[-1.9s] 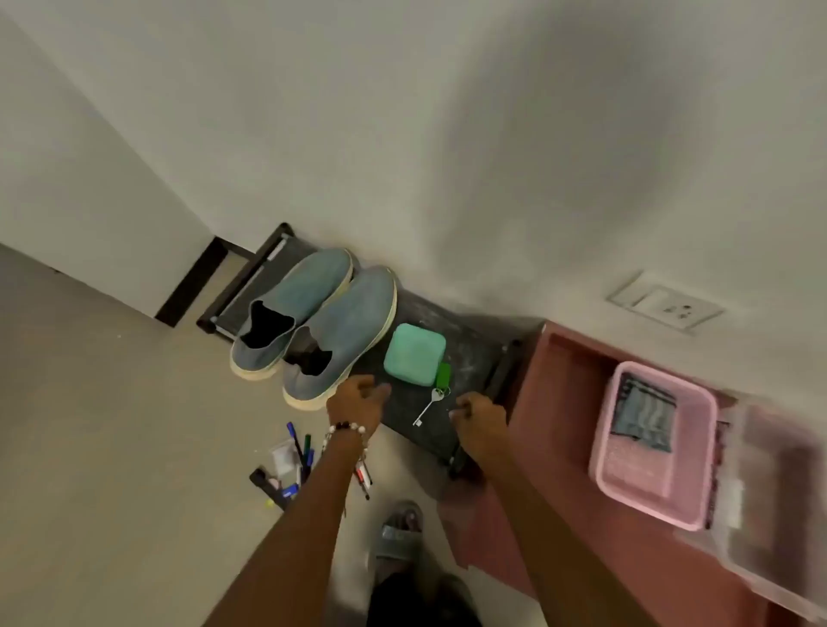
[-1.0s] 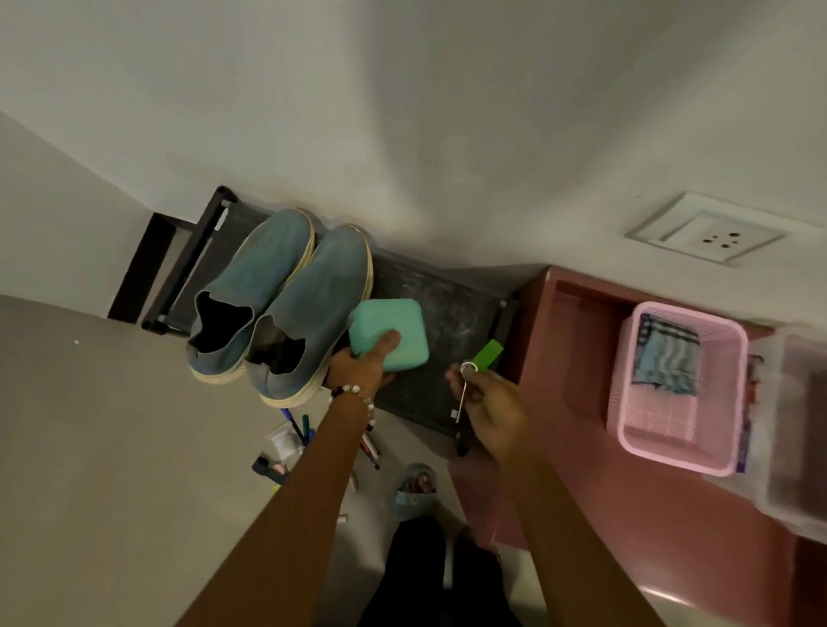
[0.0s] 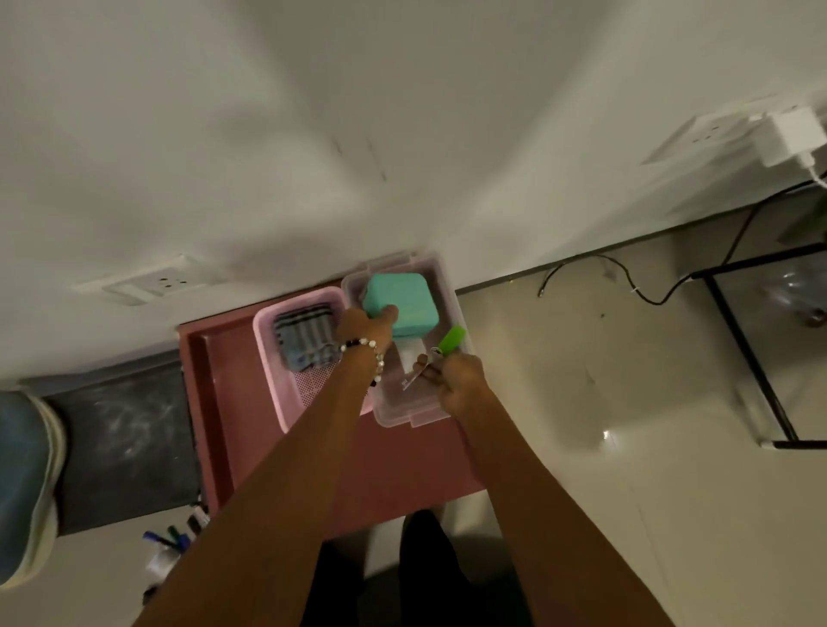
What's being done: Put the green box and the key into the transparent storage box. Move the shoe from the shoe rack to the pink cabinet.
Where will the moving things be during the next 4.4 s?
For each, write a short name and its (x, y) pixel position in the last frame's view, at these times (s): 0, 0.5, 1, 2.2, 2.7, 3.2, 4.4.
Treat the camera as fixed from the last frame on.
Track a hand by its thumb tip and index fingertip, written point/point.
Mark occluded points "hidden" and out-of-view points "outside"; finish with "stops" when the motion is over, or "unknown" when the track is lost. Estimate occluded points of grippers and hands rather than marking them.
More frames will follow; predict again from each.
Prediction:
blue slip-on shoe: (23, 485) (23, 485) (23, 485) outside (186, 500) (334, 499) (342, 505)
left hand: (401, 300)/(379, 318) (380, 325)/(379, 327) (203, 439)/(211, 429) outside (44, 582)/(55, 616) (234, 517)/(239, 534) (320, 505)/(305, 492)
right hand: (429, 364)/(427, 355) (431, 371)/(423, 359) (299, 407)/(284, 402) outside/(23, 514) (176, 498)/(249, 440) (360, 509)/(400, 469) (348, 500)/(344, 466)

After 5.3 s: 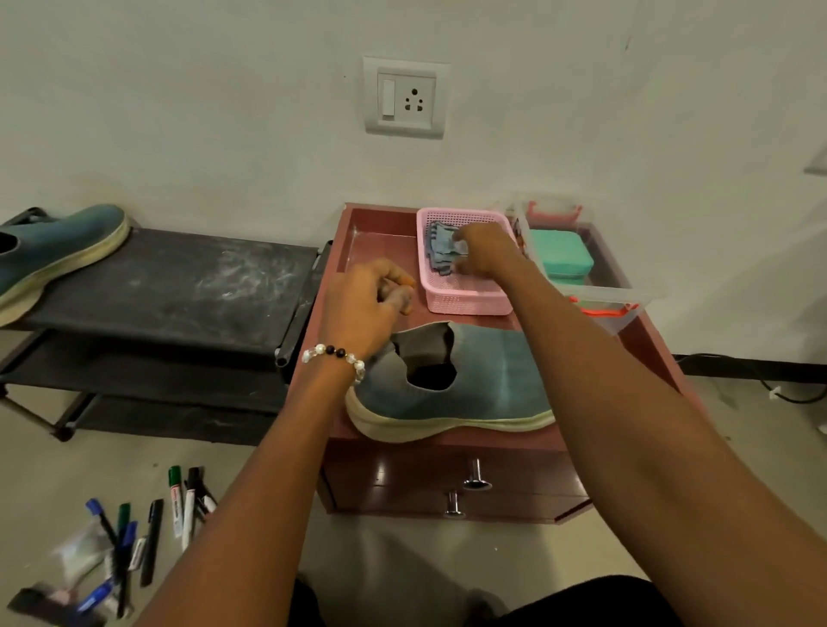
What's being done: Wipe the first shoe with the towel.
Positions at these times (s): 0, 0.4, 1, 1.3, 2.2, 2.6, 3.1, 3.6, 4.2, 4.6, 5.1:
blue checkered towel: (445, 247) (444, 238) (526, 339) (482, 363) (494, 396) (499, 386) (486, 438) (494, 395) (525, 401) (583, 451) (448, 387)
left hand: (408, 286)/(414, 284) (396, 275)/(401, 274) (547, 344)/(534, 324) (487, 396)/(492, 386) (388, 294)/(446, 332) (473, 364)/(463, 344) (487, 346)/(514, 354) (445, 339)/(465, 351) (396, 345)/(360, 287) (529, 422)/(517, 444) (398, 290)/(432, 295)
right hand: (454, 266)/(455, 241) (454, 246)/(458, 238) (540, 371)/(540, 360) (519, 399)/(510, 382) (523, 396)/(528, 354) (565, 378)/(552, 362) (490, 401)/(513, 381) (590, 360)/(569, 354) (690, 329)/(604, 315) (671, 373)/(641, 319) (558, 384)/(548, 440)

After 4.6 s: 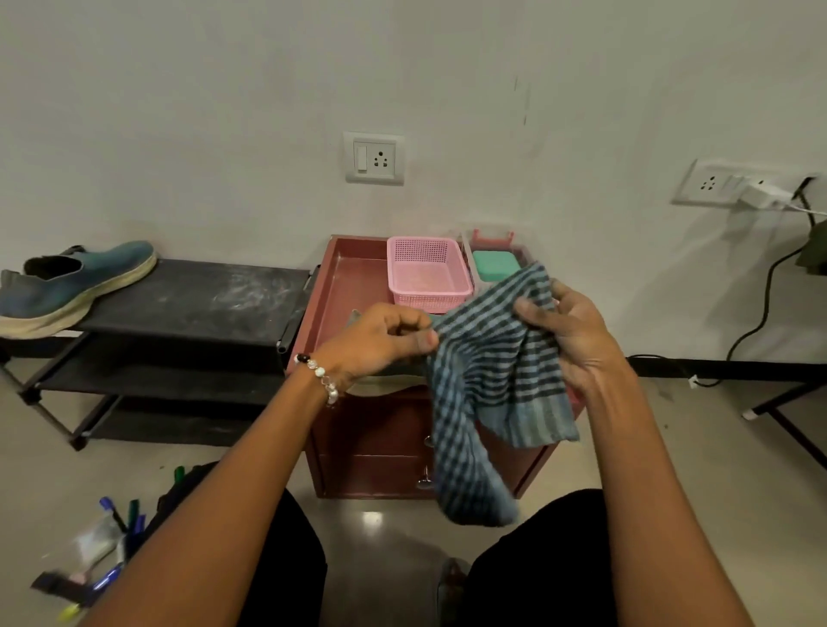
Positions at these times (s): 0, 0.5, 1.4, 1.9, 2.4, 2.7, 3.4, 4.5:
blue slip-on shoe: (407, 368) (407, 368) (407, 368) (407, 368) (407, 368) (407, 368) (410, 345) (419, 347)
blue checkered towel: (494, 381) (404, 346) (403, 333) (386, 369) (417, 408) (414, 403) (418, 384) (412, 391)
left hand: (440, 338)/(434, 352) (362, 267)/(381, 268) (364, 278)/(350, 264) (386, 294)/(372, 242) (399, 357)/(405, 340) (417, 357)/(416, 350) (366, 337)/(364, 328) (365, 346)/(351, 346)
right hand: (514, 303)/(508, 282) (464, 325)/(465, 368) (487, 294)/(498, 277) (404, 345)/(416, 325) (430, 392)/(462, 361) (400, 382)/(402, 346) (418, 342)/(429, 329) (424, 358)/(420, 332)

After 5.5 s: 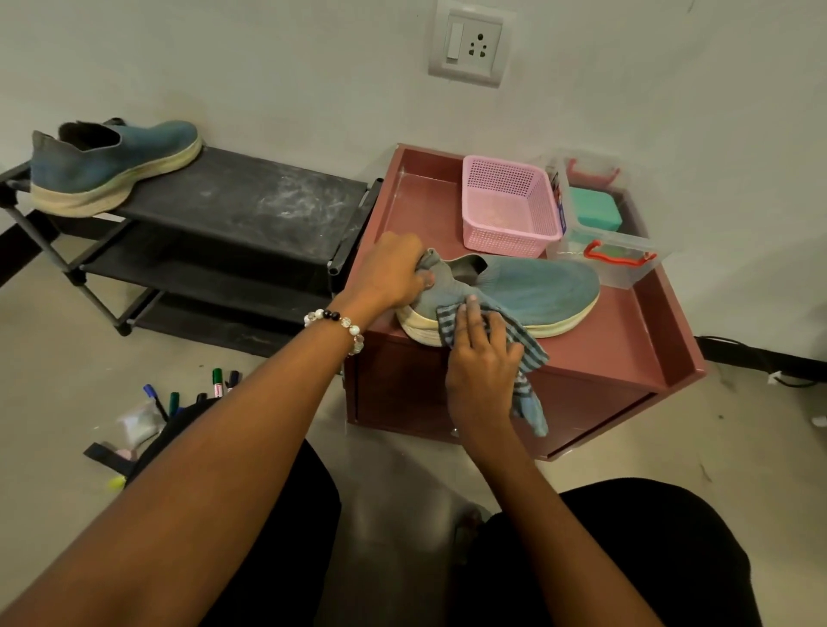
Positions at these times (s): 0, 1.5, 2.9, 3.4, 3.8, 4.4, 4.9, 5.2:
blue checkered towel: (498, 352) (506, 351) (427, 368) (460, 347) (470, 337) (464, 330) (446, 346) (450, 341)
left hand: (432, 275)/(415, 275) (435, 277)/(418, 276) (430, 276)/(407, 284) (438, 265)/(418, 284) (433, 257)/(415, 279) (432, 259)/(422, 269) (440, 260)/(431, 274) (441, 262)/(431, 279)
right hand: (465, 353)/(468, 318) (466, 361)/(462, 318) (446, 381)/(422, 331) (494, 293)/(482, 271) (440, 340)/(429, 307) (424, 337)/(418, 302) (469, 312)/(452, 269) (461, 291)/(449, 261)

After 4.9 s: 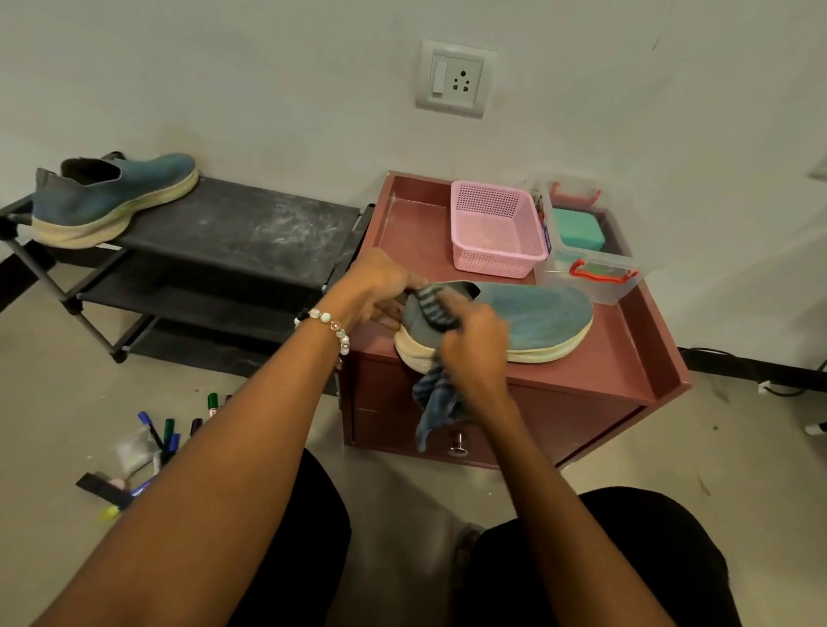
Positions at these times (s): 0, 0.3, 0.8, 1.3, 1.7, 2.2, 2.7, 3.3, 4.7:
blue checkered towel: (438, 366) (441, 361) (436, 358) (453, 336) (495, 386) (471, 367) (456, 378) (438, 390) (515, 398)
right hand: (459, 333)/(441, 292) (451, 313)/(438, 284) (424, 379)/(390, 361) (427, 357)/(417, 288) (505, 340)/(465, 317) (477, 356)/(451, 310) (460, 382)/(430, 327) (464, 369)/(437, 329) (521, 348)/(496, 326)

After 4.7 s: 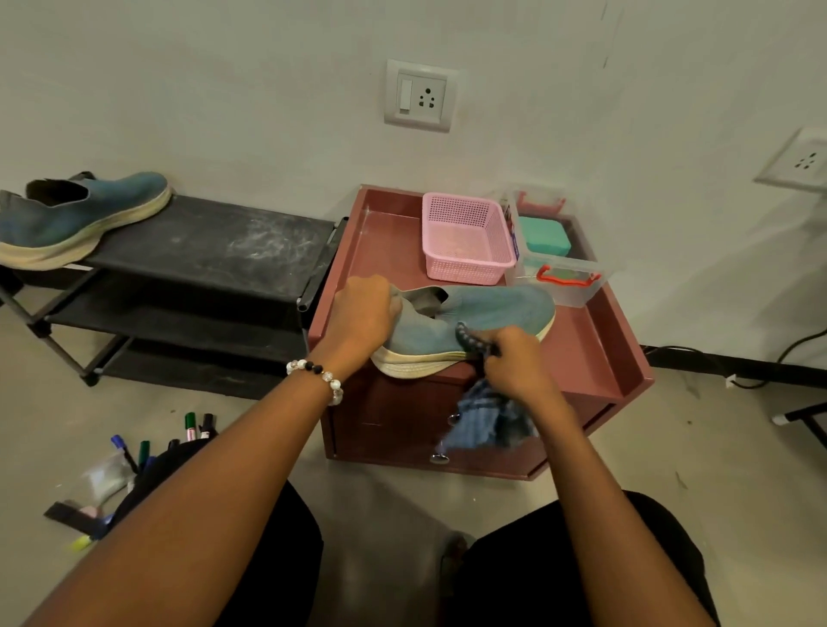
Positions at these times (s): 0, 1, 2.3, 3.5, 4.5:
blue checkered towel: (487, 401) (447, 380) (424, 390) (459, 386) (472, 385)
left hand: (394, 289)/(381, 300) (394, 313)/(381, 315) (398, 314)/(382, 310) (398, 306)/(382, 305) (389, 300)/(381, 303)
right hand: (491, 352)/(467, 331) (423, 371)/(403, 336) (439, 355)/(406, 319) (456, 335)/(433, 318) (475, 337)/(444, 309)

